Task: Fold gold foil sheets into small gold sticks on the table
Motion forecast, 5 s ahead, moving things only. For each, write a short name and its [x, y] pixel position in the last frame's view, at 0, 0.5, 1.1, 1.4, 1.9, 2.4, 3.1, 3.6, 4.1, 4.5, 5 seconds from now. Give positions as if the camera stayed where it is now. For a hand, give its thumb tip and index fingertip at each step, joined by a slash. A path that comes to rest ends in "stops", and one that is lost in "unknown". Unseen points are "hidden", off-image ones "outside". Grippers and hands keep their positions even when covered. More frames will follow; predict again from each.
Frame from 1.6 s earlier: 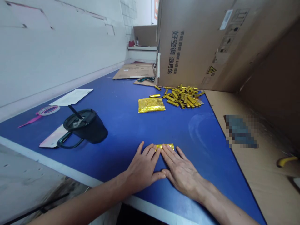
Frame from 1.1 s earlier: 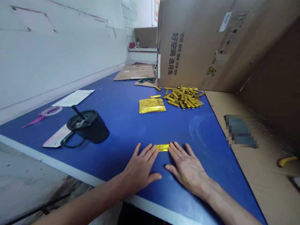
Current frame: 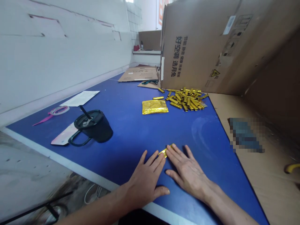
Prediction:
folded gold foil strip: [164, 153] [167, 152] [169, 152] [170, 153] [176, 140] [181, 140] [183, 140] [181, 138] [181, 138] [181, 137] [180, 139]
left hand: [170, 193]/[167, 160] [166, 185]/[167, 159] [165, 152]/[161, 150] [164, 153]/[165, 155] [174, 136]/[174, 138] [181, 134]/[178, 138] [184, 143]/[183, 142] [183, 135]/[180, 136] [182, 136]/[180, 137] [182, 137]/[180, 134] [181, 138]/[178, 139]
right hand: [169, 171]/[165, 151] [172, 162]/[170, 148] [176, 159]/[172, 153] [177, 158]/[172, 153] [184, 149]/[181, 145] [188, 142]/[187, 147] [187, 144]/[185, 144] [190, 141]/[189, 144] [188, 142]/[189, 145] [189, 142]/[187, 139] [187, 143]/[186, 148]

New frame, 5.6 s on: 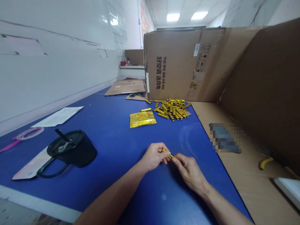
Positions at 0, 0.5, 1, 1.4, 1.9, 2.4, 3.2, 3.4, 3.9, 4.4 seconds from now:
folded gold foil strip: [169, 154] [167, 152] [166, 152] [167, 154] [176, 157] [176, 150] [174, 152] [166, 151] [163, 145] [171, 141]
left hand: [172, 153]/[169, 155] [167, 149]/[166, 146] [173, 154]/[168, 154] [167, 145]/[166, 152] [174, 163]/[169, 166] [174, 152]/[173, 161] [171, 148]/[169, 156] [165, 142]/[162, 146] [169, 145]/[166, 148] [153, 135]/[150, 138]
right hand: [173, 159]/[174, 168] [173, 157]/[170, 164] [171, 159]/[174, 170] [172, 160]/[178, 171] [183, 149]/[188, 160] [179, 150]/[181, 159] [180, 148]/[184, 162] [170, 157]/[174, 169] [164, 151]/[166, 161] [174, 145]/[176, 156]

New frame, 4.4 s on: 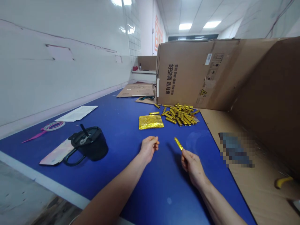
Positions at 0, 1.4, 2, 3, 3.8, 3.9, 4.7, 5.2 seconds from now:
folded gold foil strip: [179, 145] [180, 157] [182, 155] [169, 148] [169, 151] stops
left hand: [161, 137]/[158, 141] [176, 159]/[172, 160] [179, 163]/[178, 164] [176, 150]/[174, 151] [165, 140]/[164, 147] [165, 140]/[164, 147] [167, 142]/[165, 146] [174, 151]/[171, 151]
right hand: [182, 150]/[183, 161] [188, 148]/[189, 160] [175, 156]/[179, 167] [174, 157]/[176, 168] [175, 157]/[177, 169] [175, 156]/[177, 167] [177, 156]/[174, 159] [176, 156]/[175, 163]

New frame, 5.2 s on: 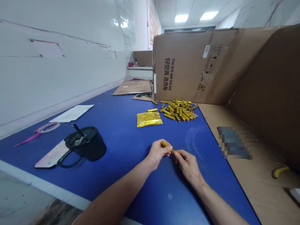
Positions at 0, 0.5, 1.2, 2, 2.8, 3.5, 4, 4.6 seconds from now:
folded gold foil strip: [168, 148] [169, 149] [170, 149] [168, 147] [168, 147] [177, 149] [182, 152] [177, 153]
left hand: [173, 147]/[170, 147] [172, 145]/[169, 147] [169, 141]/[169, 146] [177, 151]/[172, 150] [165, 137]/[164, 143] [174, 148]/[171, 149] [182, 161]/[181, 162] [177, 156]/[175, 159]
right hand: [175, 152]/[174, 159] [174, 154]/[174, 163] [176, 152]/[174, 160] [175, 152]/[173, 159] [175, 152]/[175, 161] [185, 144]/[185, 156] [174, 152]/[176, 163] [184, 144]/[185, 159]

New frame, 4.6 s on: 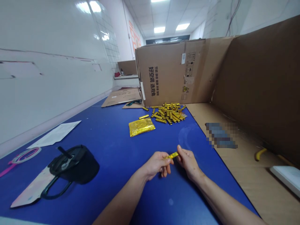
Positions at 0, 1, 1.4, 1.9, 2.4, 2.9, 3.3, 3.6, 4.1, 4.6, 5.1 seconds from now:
folded gold foil strip: [172, 156] [163, 152] [175, 155] [179, 153] [171, 152] [163, 151] [164, 153] stops
left hand: [173, 158]/[172, 163] [163, 146]/[160, 150] [175, 161]/[171, 163] [174, 163]/[173, 162] [167, 153]/[163, 155] [173, 155]/[169, 157] [160, 145]/[156, 149] [160, 145]/[156, 149] [162, 145]/[159, 150] [164, 147]/[161, 152] [161, 145]/[157, 150]
right hand: [178, 146]/[181, 160] [168, 158]/[173, 170] [180, 144]/[183, 155] [170, 155]/[174, 170] [176, 147]/[179, 159] [167, 159]/[168, 170] [168, 157]/[172, 170] [167, 157]/[173, 165] [169, 156]/[176, 167] [168, 154]/[175, 166] [166, 158]/[171, 168]

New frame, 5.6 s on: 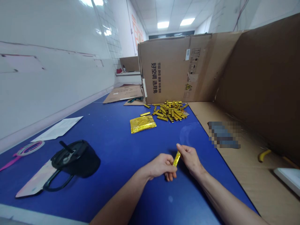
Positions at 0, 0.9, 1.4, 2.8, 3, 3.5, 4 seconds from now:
folded gold foil strip: [177, 159] [175, 156] [166, 150] [166, 147] [167, 149] [167, 150] [167, 152]
left hand: [181, 169]/[175, 169] [177, 160]/[175, 164] [169, 147]/[165, 150] [163, 143]/[160, 143] [163, 143]/[161, 143] [166, 144]/[163, 147] [167, 145]/[167, 150]
right hand: [177, 145]/[183, 156] [176, 147]/[180, 159] [166, 161]/[173, 172] [173, 149]/[178, 164] [173, 148]/[177, 163] [172, 150]/[177, 159] [171, 151]/[175, 162]

